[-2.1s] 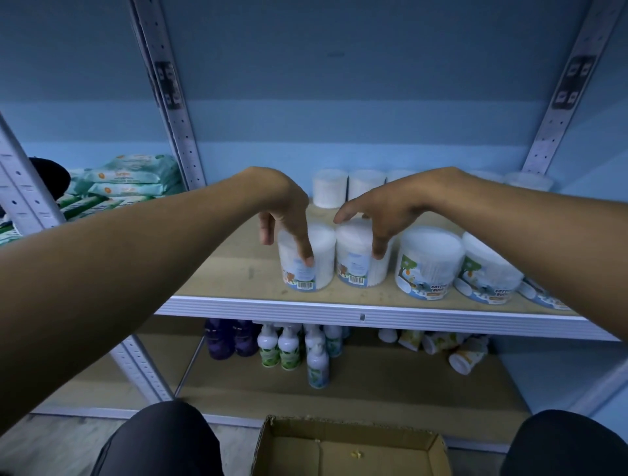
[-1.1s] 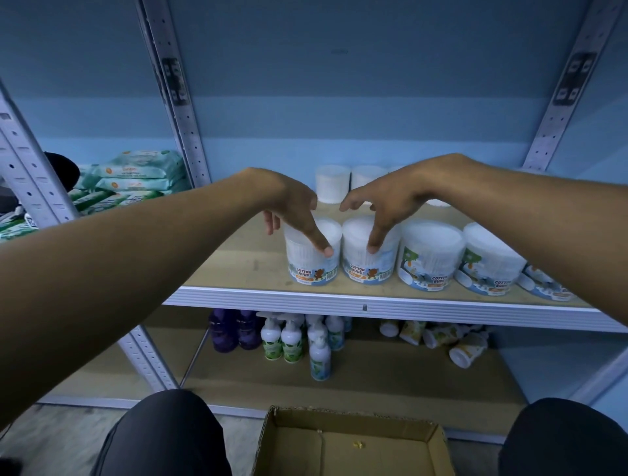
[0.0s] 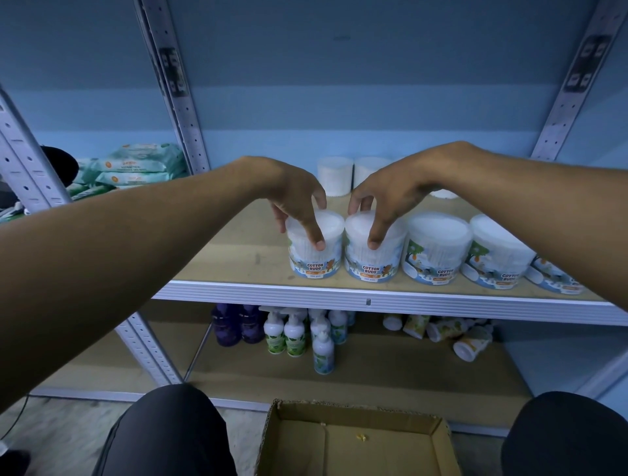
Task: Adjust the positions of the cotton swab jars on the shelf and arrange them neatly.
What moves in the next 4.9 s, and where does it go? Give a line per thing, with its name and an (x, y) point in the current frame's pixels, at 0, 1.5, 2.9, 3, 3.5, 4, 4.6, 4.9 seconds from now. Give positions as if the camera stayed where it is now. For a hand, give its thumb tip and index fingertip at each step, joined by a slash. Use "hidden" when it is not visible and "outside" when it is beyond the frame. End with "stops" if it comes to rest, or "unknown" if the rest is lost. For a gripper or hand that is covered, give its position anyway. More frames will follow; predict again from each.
cotton swab jar: (335, 176) (335, 176) (334, 179) (333, 181) (328, 194) (325, 201) stops
cotton swab jar: (370, 173) (370, 173) (368, 177) (368, 178) (368, 190) (368, 197) stops
left hand: (325, 246)/(323, 210) (336, 182)/(334, 153) (344, 179)/(344, 157) (343, 181)/(343, 158) (338, 195)/(340, 169) (334, 206)/(337, 177) (340, 200)/(318, 180) (346, 192)/(322, 168)
right hand: (368, 246)/(351, 214) (363, 187)/(364, 161) (360, 181)/(355, 155) (361, 181)/(355, 155) (359, 193)/(349, 167) (355, 201)/(348, 174) (356, 196)/(363, 173) (356, 195)/(354, 165)

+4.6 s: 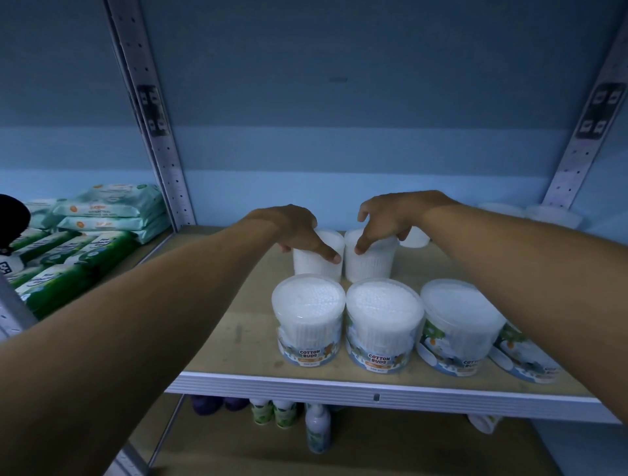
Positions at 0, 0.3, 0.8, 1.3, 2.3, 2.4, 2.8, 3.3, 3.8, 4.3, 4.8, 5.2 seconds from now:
left hand: (339, 259)/(312, 231) (345, 249)/(317, 216) (341, 250)/(321, 231) (333, 259)/(326, 227) (346, 257)/(307, 241) (349, 250)/(306, 237) (344, 257)/(322, 233) (345, 247)/(319, 226) (342, 248)/(321, 225) (343, 258)/(325, 232) (337, 257)/(324, 238) (341, 259)/(323, 243)
right hand: (357, 253)/(364, 223) (357, 253)/(353, 214) (362, 256)/(365, 226) (351, 255)/(363, 227) (371, 259)/(352, 226) (369, 260)/(350, 220) (367, 257)/(350, 223) (364, 249)/(354, 218) (359, 246)/(357, 222) (361, 259)/(355, 230) (360, 266)/(359, 244) (360, 276)/(360, 246)

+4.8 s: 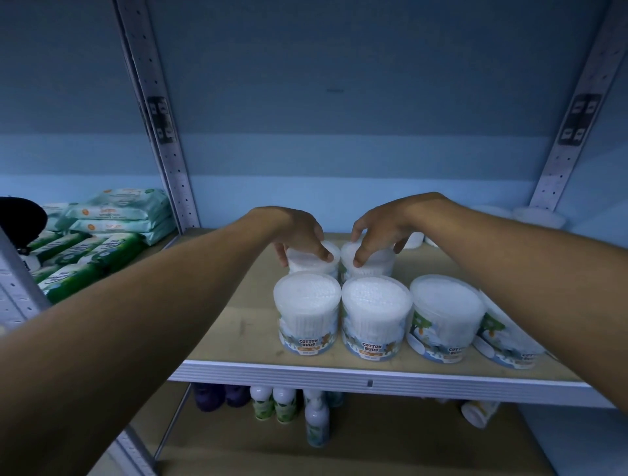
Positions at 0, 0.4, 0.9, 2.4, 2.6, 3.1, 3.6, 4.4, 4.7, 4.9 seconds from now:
cotton swab jar: (313, 261) (312, 261) (313, 261) (296, 248) stops
cotton swab jar: (367, 261) (368, 262) (368, 261) (385, 262) stops
cotton swab jar: (414, 239) (414, 239) (414, 239) (414, 239) (414, 239) (407, 228) (407, 229) (418, 255) stops
cotton swab jar: (440, 235) (440, 235) (440, 235) (440, 235) (440, 235) (444, 228) (445, 231) (465, 257) (471, 261) (470, 261)
left hand: (334, 256)/(322, 238) (337, 257)/(321, 243) (321, 278)/(318, 242) (407, 235)/(400, 213) (416, 231)/(410, 206) (422, 227)/(413, 203) (422, 230)/(415, 207) (440, 247)/(428, 227) (441, 253)/(431, 231) (443, 252)/(430, 230)
right hand: (355, 264)/(355, 244) (354, 273)/(355, 246) (363, 280)/(356, 246) (461, 247)/(454, 226) (454, 241)/(451, 214) (436, 233)/(439, 203) (436, 232)/(439, 205) (453, 254)/(454, 230) stops

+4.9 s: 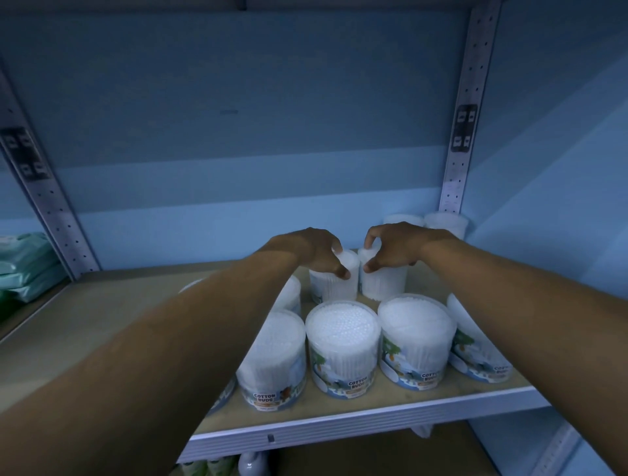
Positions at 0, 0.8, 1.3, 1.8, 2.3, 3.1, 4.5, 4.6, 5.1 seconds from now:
left hand: (350, 271)/(340, 247) (346, 277)/(332, 245) (353, 271)/(321, 246) (350, 274)/(331, 251) (345, 278)/(340, 245) (349, 279)/(343, 242) (348, 286)/(341, 253) (349, 288)/(341, 254) (357, 288)/(341, 260)
right hand: (363, 269)/(367, 248) (365, 271)/(376, 248) (368, 271)/(358, 244) (375, 273)/(361, 249) (361, 269)/(364, 240) (370, 272)/(367, 244) (377, 278)/(361, 250) (378, 280)/(361, 251) (372, 283)/(362, 258)

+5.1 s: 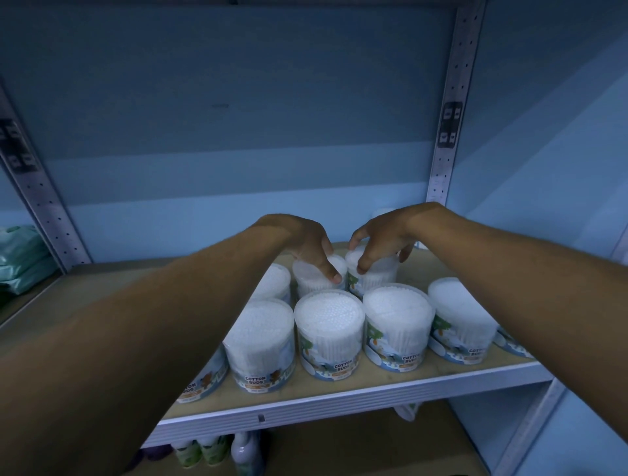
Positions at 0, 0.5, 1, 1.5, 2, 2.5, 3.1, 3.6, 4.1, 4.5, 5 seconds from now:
cotton swab jar: (320, 276) (319, 278) (319, 278) (318, 278) (339, 283) (339, 283) (339, 283) (339, 283) (339, 283) (339, 283) hidden
cotton swab jar: (384, 213) (384, 213) (384, 213) (384, 213) (384, 213) (384, 213) (426, 219) (446, 211) (509, 216) (537, 215) (517, 209)
cotton swab jar: (421, 236) (421, 236) (421, 236) (421, 236) (421, 236) (421, 236) (430, 227) (438, 234) (458, 251) (467, 253) (461, 251)
left hand: (344, 278)/(330, 252) (342, 283)/(330, 255) (342, 284)/(330, 257) (346, 272)/(331, 254) (377, 246)/(368, 226) (390, 235)/(380, 210) (404, 228)/(387, 208) (405, 236)/(390, 216) (417, 252)/(399, 234) (419, 253)/(402, 231) (431, 250)/(398, 231)
right hand: (359, 273)/(350, 250) (359, 270)/(350, 254) (363, 273)/(351, 257) (360, 258)/(353, 248) (434, 239)/(420, 229) (423, 231)/(422, 206) (412, 225)/(416, 201) (423, 236)/(418, 213) (434, 250)/(429, 229) (436, 247)/(442, 224) (446, 253)/(433, 221)

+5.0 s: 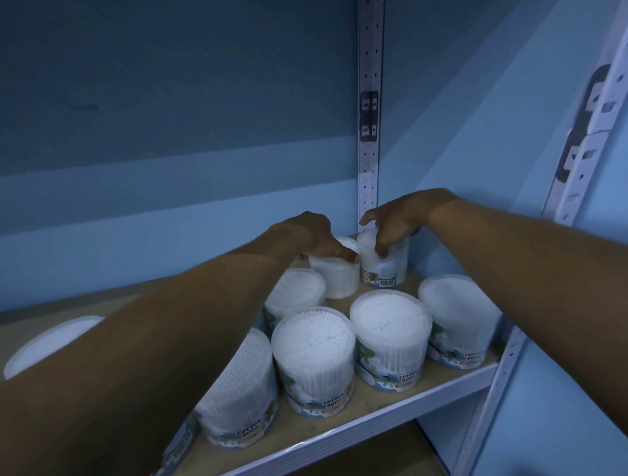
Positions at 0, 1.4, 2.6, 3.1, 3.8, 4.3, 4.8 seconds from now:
cotton swab jar: (335, 268) (343, 271) (343, 272) (342, 275) (345, 274) (349, 278) (362, 286)
cotton swab jar: (384, 259) (389, 259) (389, 258) (387, 261) (389, 260) (395, 264) (416, 273)
left hand: (358, 257)/(326, 238) (367, 259)/(340, 241) (363, 267)/(341, 241) (367, 267)/(341, 244) (369, 263)/(338, 239) (372, 268)/(340, 243) (380, 276)/(346, 251)
right hand: (376, 258)/(362, 222) (385, 258)/(366, 234) (394, 257)/(364, 234) (388, 258)/(360, 232) (387, 258)/(361, 233) (391, 262)/(362, 237) (394, 270)/(369, 241)

